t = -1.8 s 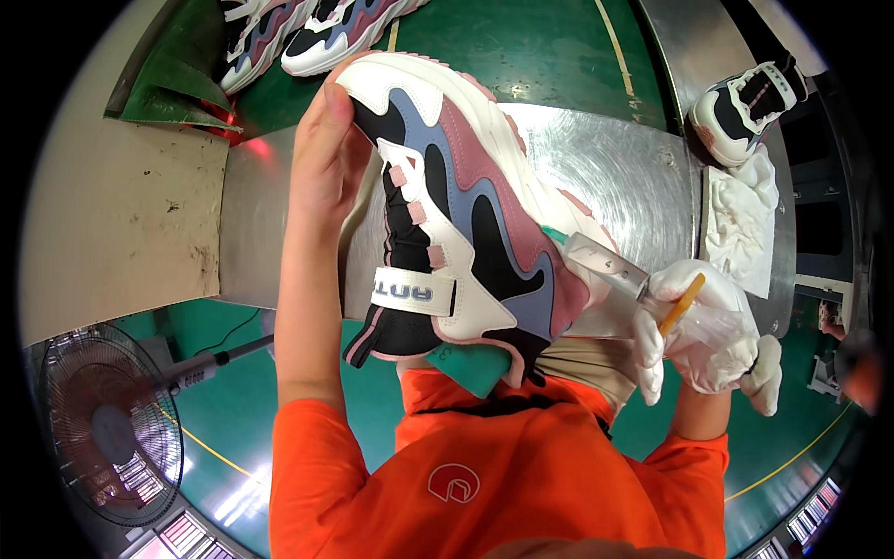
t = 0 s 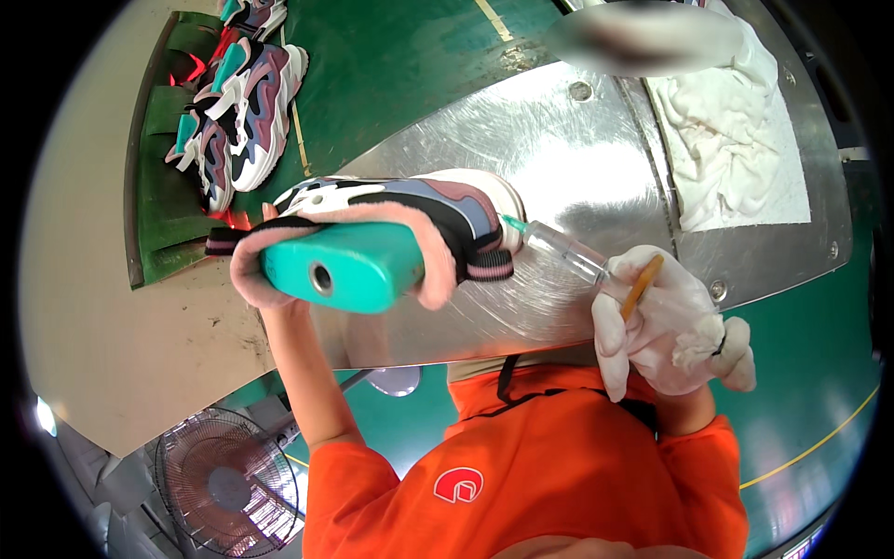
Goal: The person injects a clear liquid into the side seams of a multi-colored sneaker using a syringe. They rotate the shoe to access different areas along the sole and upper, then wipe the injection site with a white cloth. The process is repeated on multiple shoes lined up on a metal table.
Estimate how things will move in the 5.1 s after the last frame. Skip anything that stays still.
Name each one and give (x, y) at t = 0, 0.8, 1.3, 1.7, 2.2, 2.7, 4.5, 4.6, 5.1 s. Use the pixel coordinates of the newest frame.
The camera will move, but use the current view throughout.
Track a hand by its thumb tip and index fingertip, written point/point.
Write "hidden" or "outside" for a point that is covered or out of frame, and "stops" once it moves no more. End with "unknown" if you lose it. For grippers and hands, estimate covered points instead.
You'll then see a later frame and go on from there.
multi-colored sneaker with teal last: (384, 240) (393, 274) (404, 277) (420, 286) (446, 288) (477, 288) (350, 331) (344, 334) (333, 365)
clear syringe with green tip: (573, 254) (551, 260) (550, 258) (547, 264) (545, 287) (539, 302) (591, 194) (571, 187) (519, 176)
small wad of white cloth: (697, 342) hidden hidden hidden (642, 394) hidden (542, 348) (527, 350) (488, 341)
left hand: (272, 242)/(286, 230) (322, 349)/(341, 331) (340, 362)/(365, 340) (385, 397)/(412, 371) (452, 426)/(467, 384) (498, 431)/(506, 406) (371, 342)/(356, 313) (373, 346)/(358, 321) (361, 320)/(354, 280)
right hand: (717, 340)/(602, 249) (667, 389)/(578, 275) (667, 413)/(562, 279) (651, 454)/(558, 278) (692, 414)/(570, 276) (651, 495)/(573, 286) (539, 360)/(498, 249) (529, 359)/(477, 252) (518, 331)/(437, 262)

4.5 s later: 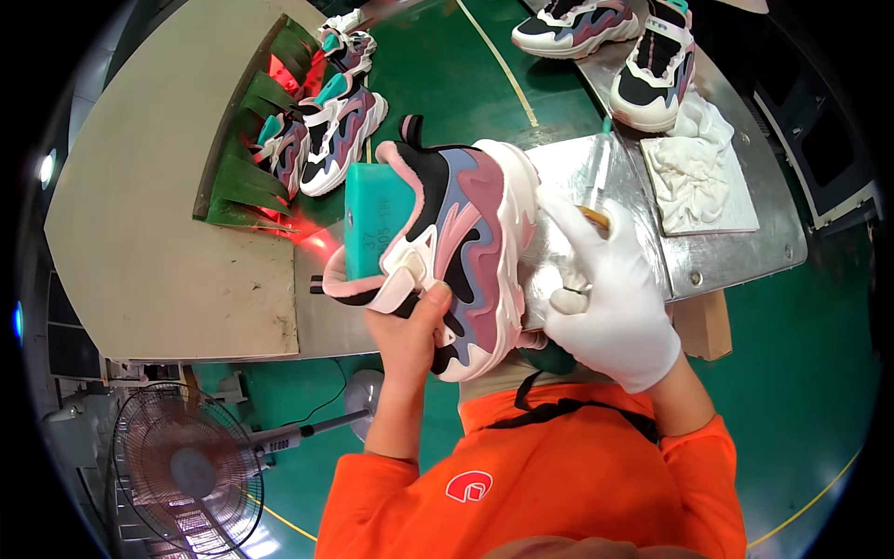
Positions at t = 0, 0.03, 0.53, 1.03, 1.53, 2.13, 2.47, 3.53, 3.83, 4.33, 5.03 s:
multi-colored sneaker with teal last: (440, 252) (438, 251) (454, 246) (474, 199) (418, 135) (473, 193) (493, 204) (414, 86) (405, 98) stops
multi-colored sneaker with teal last: (576, 28) (576, 28) (576, 28) (576, 28) (576, 28) (576, 28) (576, 28) (576, 28) (577, 17) (431, 184) (491, 243)
clear syringe with green tip: (598, 175) (589, 168) (565, 163) (684, 133) (686, 191) (667, 32) (677, 33) (703, 212) (695, 201) (686, 202) (695, 210)
small wad of white cloth: (571, 275) (562, 274) (534, 275) (639, 211) (654, 246) (584, 118) (603, 118) (673, 262) (662, 259) (662, 266) (701, 245)
left hand: (437, 285)/(424, 271) (439, 288)/(426, 275) (439, 260)/(432, 243) (448, 188)/(445, 175) (393, 114)/(394, 113) (467, 203)/(452, 181) (501, 234)/(459, 192) (416, 74)/(366, 64) (531, 25)/(535, 44) (371, 241)/(381, 234) (467, 250)/(461, 178)
right hand: (567, 297)/(552, 199) (561, 293)/(542, 196) (552, 278)/(517, 204) (616, 227)/(648, 135) (620, 260)/(671, 187) (561, 124)/(597, 38) (591, 130)/(622, 48) (635, 284)/(697, 221) (626, 279)/(690, 211) (628, 283)/(678, 208) (689, 272)/(698, 199)

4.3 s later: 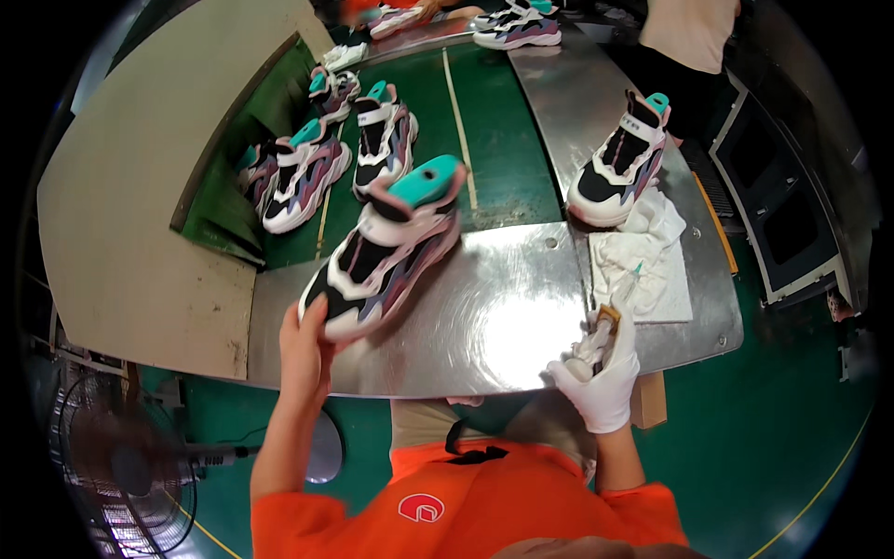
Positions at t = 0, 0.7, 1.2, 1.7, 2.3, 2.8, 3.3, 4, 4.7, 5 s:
multi-colored sneaker with teal last: (387, 259) (404, 341) (380, 357) (384, 354) (400, 354) (399, 351) (397, 350) (393, 347) (400, 344) (402, 347)
clear syringe with green tip: (619, 296) (625, 304) (435, 316) (405, 319) (418, 318) (418, 320) (431, 317) (461, 317) (516, 321) (537, 324)
small wad of white cloth: (587, 351) (627, 335) (511, 320) (455, 318) hidden hidden hidden hidden hidden hidden
left hand: (326, 297)/(335, 289) (411, 323)/(413, 262) (384, 405)/(392, 396) (385, 414)/(397, 395) (387, 415)/(399, 396) (384, 416)/(397, 394) (388, 400)/(395, 391) (382, 394)/(386, 386) (376, 392)/(385, 381) (375, 390)/(384, 377)
right hand: (553, 364)/(610, 300) (612, 358)/(631, 293) (556, 305)/(463, 307) (440, 317)/(431, 310) (436, 300)/(446, 310) (434, 317)/(444, 317) (462, 302)/(464, 309) (539, 315)/(491, 304) (663, 337)/(552, 311) (684, 345)/(571, 319)

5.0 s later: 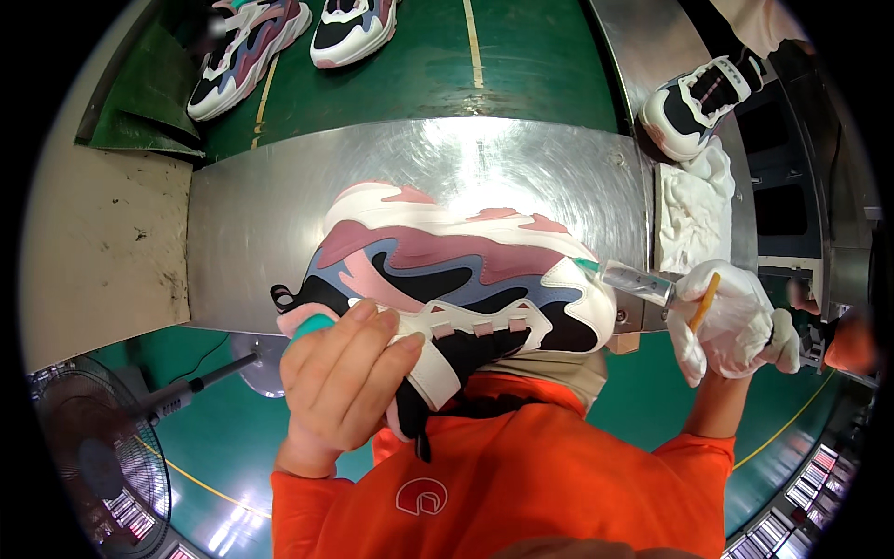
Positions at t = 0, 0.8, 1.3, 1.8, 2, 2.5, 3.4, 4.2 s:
multi-colored sneaker with teal last: (444, 291) (476, 295) (493, 293) (495, 291) (511, 278) (529, 237) (472, 223) (605, 327)
clear syringe with green tip: (643, 284) (656, 308) (655, 325) (655, 337) (639, 327) (602, 301) (682, 300) (801, 294)
small wad of white cloth: hidden (720, 375) (701, 400) (684, 432) (659, 431) (655, 409) (648, 373) (824, 442)
left hand: (391, 350)/(409, 335) (444, 367)/(423, 355) (452, 365)/(431, 352) (455, 359)/(442, 334) (457, 342)/(450, 299) (468, 274)/(465, 191) (607, 258)/(584, 219) (675, 222)/(648, 89)
right hand: (802, 374)/(682, 288) (744, 403)/(674, 310) (721, 431)/(672, 326) (681, 478)/(657, 351) (636, 481)/(641, 352) (573, 443)/(599, 343) (608, 409)/(675, 312) (824, 473)/(794, 299)

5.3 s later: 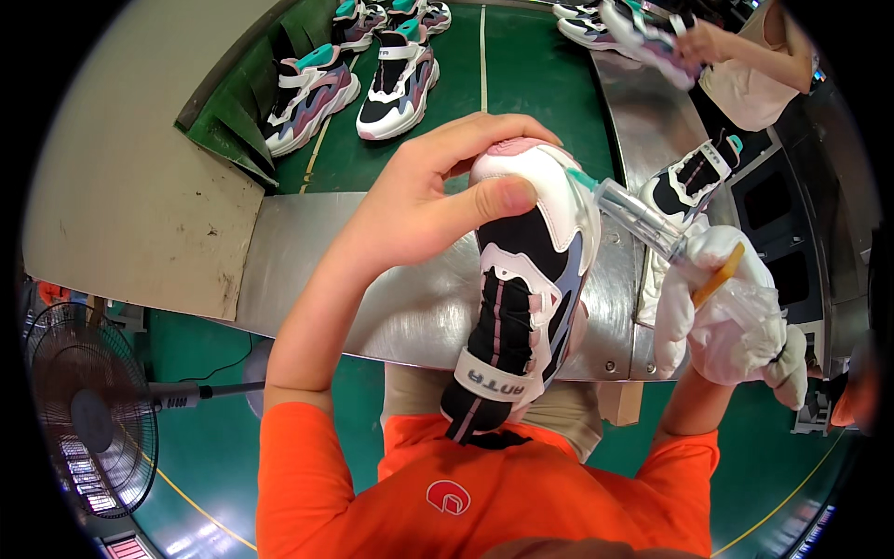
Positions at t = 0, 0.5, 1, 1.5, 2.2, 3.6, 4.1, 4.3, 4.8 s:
multi-colored sneaker with teal last: (524, 286) (563, 374) (563, 336) (573, 320) (562, 299) (507, 294) (501, 303) (504, 304) (508, 305)
clear syringe with green tip: (645, 224) (581, 3) (693, 322) (722, 283) (689, 250) (590, 266) (601, 301) (607, 314) (624, 341)
small wad of white cloth: (760, 342) (564, 55) (677, 354) (784, 417) (784, 382) (675, 332) (686, 357) (690, 365) (702, 385)
left hand: (538, 198)/(543, 141) (600, 331)/(622, 237) (593, 273)/(624, 195) (614, 244)/(621, 173) (587, 223)/(599, 153) (445, 185)/(454, 156) (436, 186)/(448, 155) (439, 187)/(449, 157) (444, 184)/(456, 158)
right hand: (757, 310)/(691, 241) (531, 101)/outside (663, 365)/(685, 315) (801, 469)/(747, 296) (796, 356)/(722, 273) (654, 314)/(610, 284) (679, 357)/(622, 318) (691, 372)/(632, 332) (707, 387)/(647, 349)

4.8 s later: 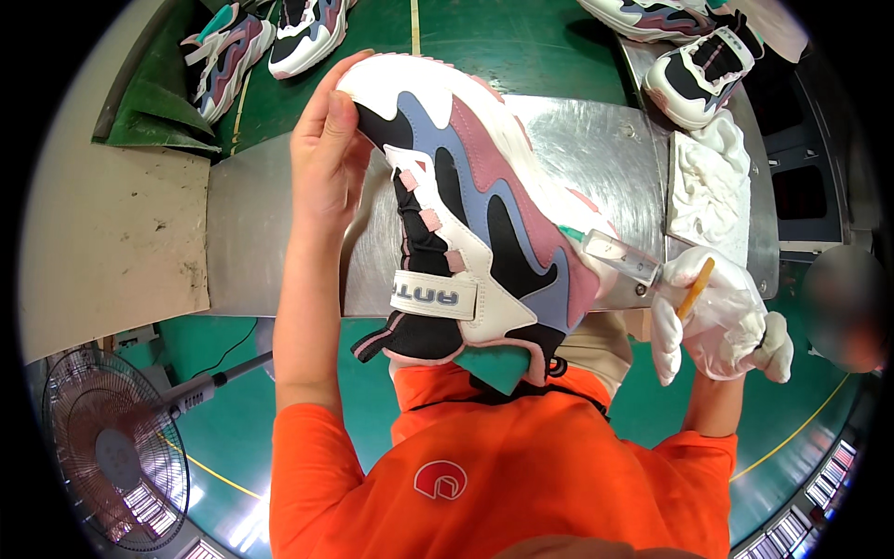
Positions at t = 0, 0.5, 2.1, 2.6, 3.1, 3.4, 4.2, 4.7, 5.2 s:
multi-colored sneaker with teal last: (465, 224) (472, 221) (409, 217) (429, 237) (438, 231) (449, 233) (500, 249) (531, 252) (498, 225)
clear syringe with green tip: (629, 261) (650, 264) (646, 247) (629, 255) (640, 250) (647, 250) (664, 263) (659, 259) (701, 251)
left hand: (340, 88)/(366, 58) (340, 85)/(368, 66) (311, 211)/(321, 205) (354, 294)/(360, 282) (360, 297)/(367, 278) (369, 310)/(385, 300) (475, 377)/(460, 343) (526, 392)/(520, 335) (433, 346)/(446, 313)
right hand: (753, 336)/(664, 272) (767, 326)/(688, 276) (700, 319)/(657, 265) (694, 379)/(645, 297) (701, 376)/(658, 312) (694, 382)/(663, 316) (741, 350)/(640, 268) (747, 372)/(641, 267) (699, 406)/(696, 265)

